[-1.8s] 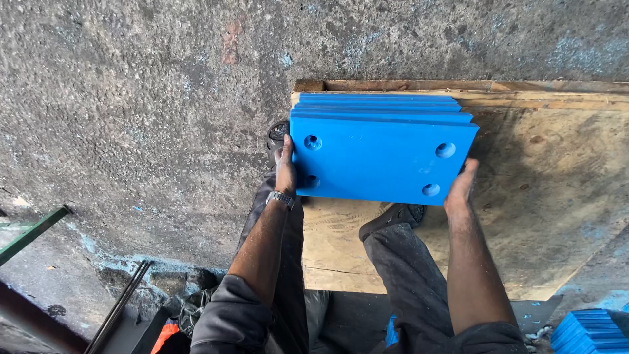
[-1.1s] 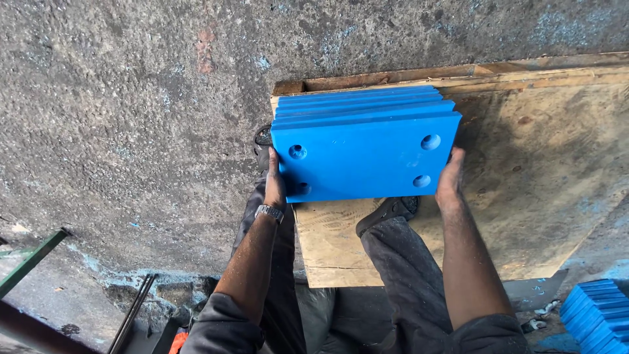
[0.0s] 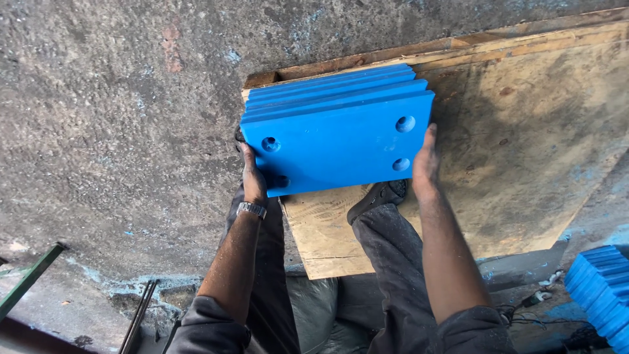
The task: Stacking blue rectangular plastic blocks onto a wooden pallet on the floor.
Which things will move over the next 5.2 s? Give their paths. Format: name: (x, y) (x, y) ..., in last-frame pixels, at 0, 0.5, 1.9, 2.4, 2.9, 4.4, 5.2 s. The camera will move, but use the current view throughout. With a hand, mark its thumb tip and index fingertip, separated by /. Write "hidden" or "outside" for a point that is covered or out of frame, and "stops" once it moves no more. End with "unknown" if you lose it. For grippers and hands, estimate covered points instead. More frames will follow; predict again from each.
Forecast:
bundle of blue plastic blocks: (337, 144) (335, 139) (335, 137) (337, 139) (336, 143) (407, 206) (407, 206)
left hand: (242, 147)/(260, 144) (243, 142)/(266, 143) (247, 140)/(264, 141) (243, 145)/(264, 144) (239, 145)/(259, 143) (218, 268)/(218, 262) (256, 320)/(252, 303)
right hand: (432, 128)/(425, 131) (425, 128)/(425, 129) (412, 130)/(417, 128) (424, 127)/(424, 127) (431, 122)/(427, 125) (340, 304)/(333, 297) outside

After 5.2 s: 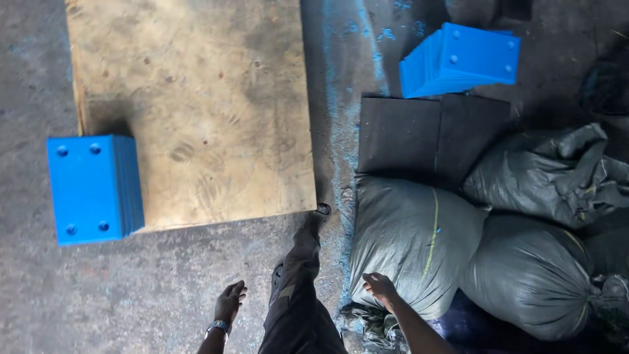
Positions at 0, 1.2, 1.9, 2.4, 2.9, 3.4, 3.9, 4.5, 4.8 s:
bundle of blue plastic blocks: (478, 55) (478, 55) (478, 55) (446, 54) (447, 54) (447, 63) (450, 62) (422, 30) (366, 51)
left hand: (243, 280)/(243, 281) (394, 127)/(391, 134) (433, 57)/(413, 66) (431, 44)/(409, 59) (429, 44)/(410, 60) (419, 55)/(408, 61) (411, 71)/(409, 63) (382, 82)/(376, 82) (349, 129)/(347, 124)
right hand: (365, 274)/(363, 278) (463, 159)/(461, 166) (491, 87)/(486, 105) (481, 60)/(470, 71) (478, 49)/(475, 62) (483, 58)/(473, 70) (491, 46)/(481, 57) outside outside

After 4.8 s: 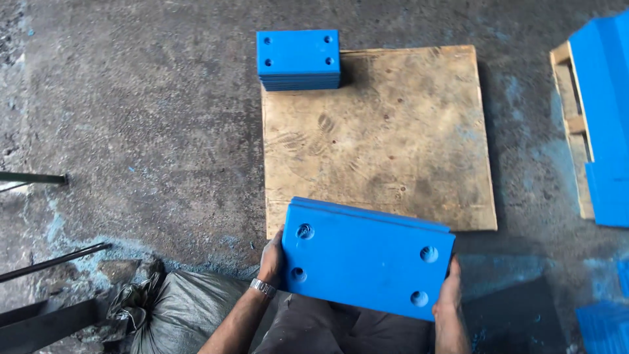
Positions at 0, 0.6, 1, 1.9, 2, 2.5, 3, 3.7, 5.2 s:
bundle of blue plastic blocks: (364, 258) (345, 74) (339, 40) (325, 25) (324, 22) (319, 14) (315, 3) outside outside
left hand: (280, 230)/(292, 235) (265, 43)/(273, 50) (275, 22)/(281, 31) (274, 30)/(279, 36) (276, 28)/(275, 29) (270, 20)/(276, 31) (268, 13)/(274, 24) (271, 3)/(284, 16) (269, 21)/(273, 35)
right hand: (458, 257)/(442, 253) (404, 8)/(398, 18) outside/(384, 4) outside/(367, 6) outside/(365, 8) outside/(364, 11) (366, 3)/(368, 16) outside/(366, 10) (373, 6)/(377, 21)

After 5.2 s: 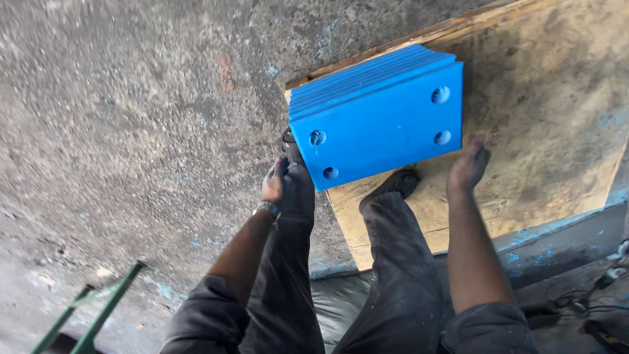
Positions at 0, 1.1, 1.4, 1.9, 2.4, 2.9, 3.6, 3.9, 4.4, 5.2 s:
bundle of blue plastic blocks: hidden outside outside outside outside outside (474, 340) (481, 339) (478, 335) (477, 335)
left hand: (278, 160)/(286, 160) (286, 224)/(282, 216) (278, 249)/(272, 243) (348, 289)/(341, 282) (421, 345)/(418, 336) outside (468, 311)/(453, 299) (469, 312)/(452, 298) (466, 311)/(451, 298) (454, 302)/(439, 299)
right hand: (480, 138)/(475, 135) outside outside outside outside outside outside outside/(479, 352) outside/(474, 350) outside/(482, 350)

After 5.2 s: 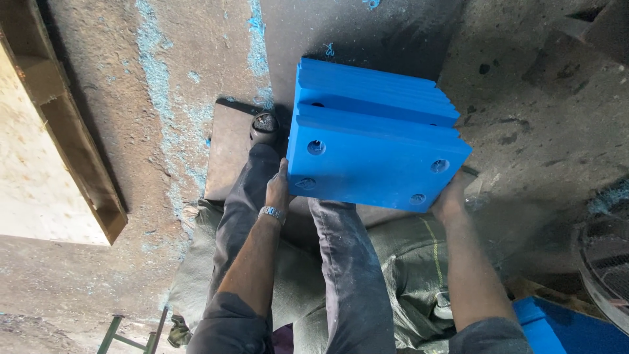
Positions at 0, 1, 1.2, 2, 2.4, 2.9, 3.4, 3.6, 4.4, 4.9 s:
bundle of blue plastic blocks: (374, 164) (367, 264) outside hidden hidden hidden hidden hidden hidden hidden
left hand: (283, 161)/(290, 171) (231, 210)/(259, 203) outside outside outside outside unknown
right hand: (457, 163)/(442, 163) (500, 275)/(468, 246) outside unknown

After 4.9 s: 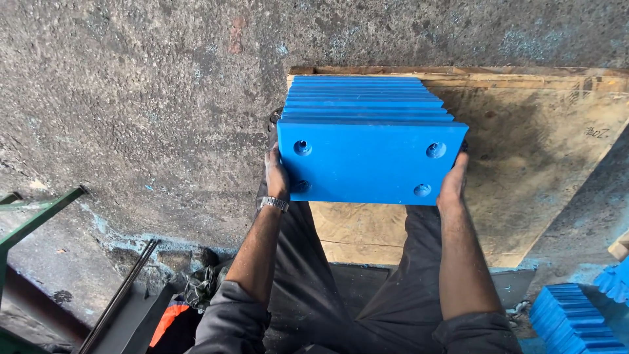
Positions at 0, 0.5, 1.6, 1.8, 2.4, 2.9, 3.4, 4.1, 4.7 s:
bundle of blue plastic blocks: (368, 162) (369, 156) (363, 149) (365, 149) (366, 143) (410, 153) stops
left hand: (271, 150)/(280, 143) (274, 145)/(277, 147) (269, 137)/(278, 130) (271, 136)/(281, 132) (273, 132)/(282, 127) (286, 134)/(290, 138) (222, 199)/(222, 201) (303, 207)/(300, 196) (294, 260)/(284, 256)
right hand: (463, 152)/(447, 147) (461, 143)/(445, 140) (457, 135)/(437, 132) (455, 132)/(436, 130) (454, 128)/(430, 128) (502, 183)/(482, 181) (402, 341)/(390, 336) outside outside

